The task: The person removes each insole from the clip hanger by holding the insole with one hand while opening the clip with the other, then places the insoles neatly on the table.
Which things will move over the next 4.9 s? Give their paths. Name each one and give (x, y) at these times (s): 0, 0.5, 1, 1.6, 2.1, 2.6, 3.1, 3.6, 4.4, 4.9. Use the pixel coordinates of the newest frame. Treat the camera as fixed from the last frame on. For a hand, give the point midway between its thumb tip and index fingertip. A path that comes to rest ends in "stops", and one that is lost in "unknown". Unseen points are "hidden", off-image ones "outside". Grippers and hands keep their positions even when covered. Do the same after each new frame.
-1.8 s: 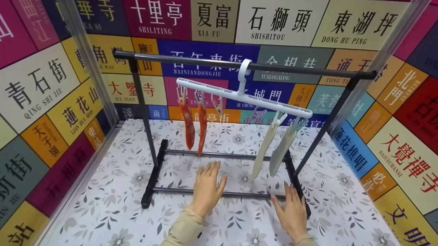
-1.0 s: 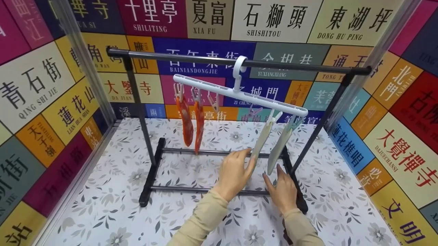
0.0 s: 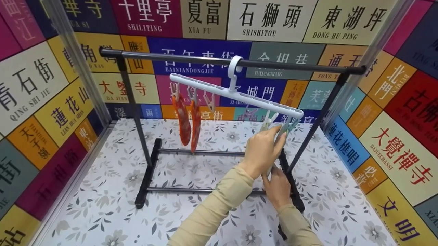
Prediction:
blue and beige insole: (278, 148) (274, 159) (276, 162) (275, 164) (276, 170) (282, 173) (286, 169) (282, 170) (290, 179) (301, 190)
left hand: (288, 126) (291, 122) (294, 129) (291, 129) (291, 130) (293, 128) (292, 126) (283, 134) (261, 149) (258, 153)
right hand: (270, 164) (274, 167) (276, 171) (275, 181) (274, 197) (279, 201) (283, 196) (288, 195) (300, 198) (315, 200)

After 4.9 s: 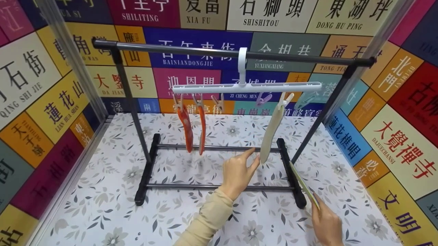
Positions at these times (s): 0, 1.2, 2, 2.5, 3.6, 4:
blue and beige insole: (305, 186) (303, 176) (301, 171) (301, 172) (305, 177) (305, 177)
left hand: (261, 149) (254, 155) (251, 157) (250, 156) (250, 147) (250, 145)
right hand: (318, 195) (316, 184) (309, 178) (308, 176) (268, 156) (265, 142)

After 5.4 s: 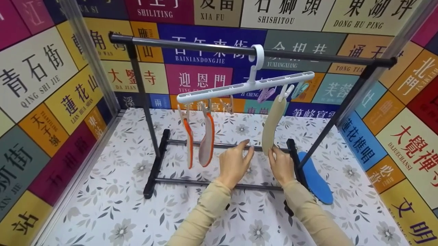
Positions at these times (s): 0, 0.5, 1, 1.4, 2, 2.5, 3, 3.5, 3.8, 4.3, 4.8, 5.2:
blue and beige insole: (272, 125) (275, 134) (278, 144) (277, 149) (277, 155) (277, 156) (278, 158) (278, 167) (280, 168) (279, 166) (286, 167) (297, 169)
white clip hanger: (251, 85) (251, 85) (251, 85) (251, 85) (252, 88) (253, 88) (253, 88) (255, 89) (256, 89) (262, 84) stops
left hand: (255, 140) (258, 136) (270, 125) (284, 117) (297, 111) (300, 114) (298, 115) (301, 112) (299, 113) (284, 122) (263, 133) (259, 142)
right hand: (273, 146) (274, 154) (278, 163) (278, 169) (279, 171) (280, 174) (282, 180) (285, 190) (287, 190) (287, 190) (296, 190) (311, 190)

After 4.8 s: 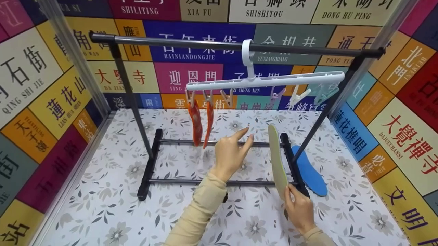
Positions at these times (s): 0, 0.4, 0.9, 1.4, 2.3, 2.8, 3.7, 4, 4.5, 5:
blue and beige insole: (277, 163) (289, 164) (299, 172) (316, 180) (331, 173) (323, 165) (308, 167) (306, 166) (308, 171) (308, 171)
left hand: (255, 129) (251, 138) (248, 150) (244, 160) (237, 161) (236, 163) (235, 164) (235, 164) (234, 165) (228, 166)
right hand: (290, 184) (305, 183) (321, 188) (341, 193) (356, 184) (338, 170) (313, 178) (310, 177) (302, 174) (273, 169)

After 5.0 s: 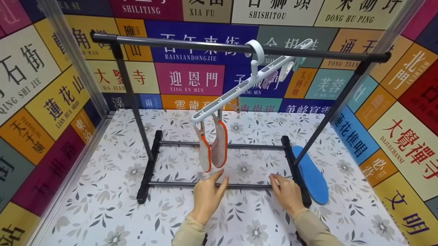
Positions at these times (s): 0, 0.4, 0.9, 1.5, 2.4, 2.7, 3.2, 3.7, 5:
orange and grey insole: (220, 143) (220, 143) (220, 143) (220, 143) (218, 147) (218, 149) (218, 152) (224, 156) (261, 164)
left hand: (230, 170) (221, 167) (217, 150) (219, 127) (222, 109) (222, 109) (221, 109) (220, 107) (214, 117)
right hand: (275, 173) (255, 167) (235, 160) (221, 152) (224, 154) (225, 158) (226, 160) (236, 167) (276, 180)

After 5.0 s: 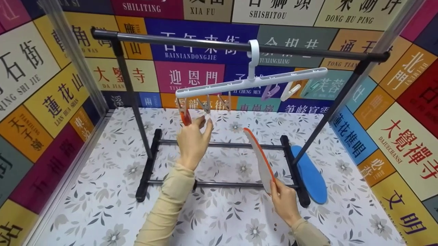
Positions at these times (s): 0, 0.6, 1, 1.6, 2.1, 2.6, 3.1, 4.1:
orange and grey insole: (261, 161) (276, 162) (292, 167) (324, 182) (343, 183) (332, 176) (325, 167) (325, 169)
left hand: (213, 115) (225, 145) (226, 161) (228, 168) (228, 172) (225, 174) (223, 173) (221, 173)
right hand: (275, 179) (291, 177) (308, 182) (347, 196) (363, 198) (347, 188) (335, 181) (332, 183)

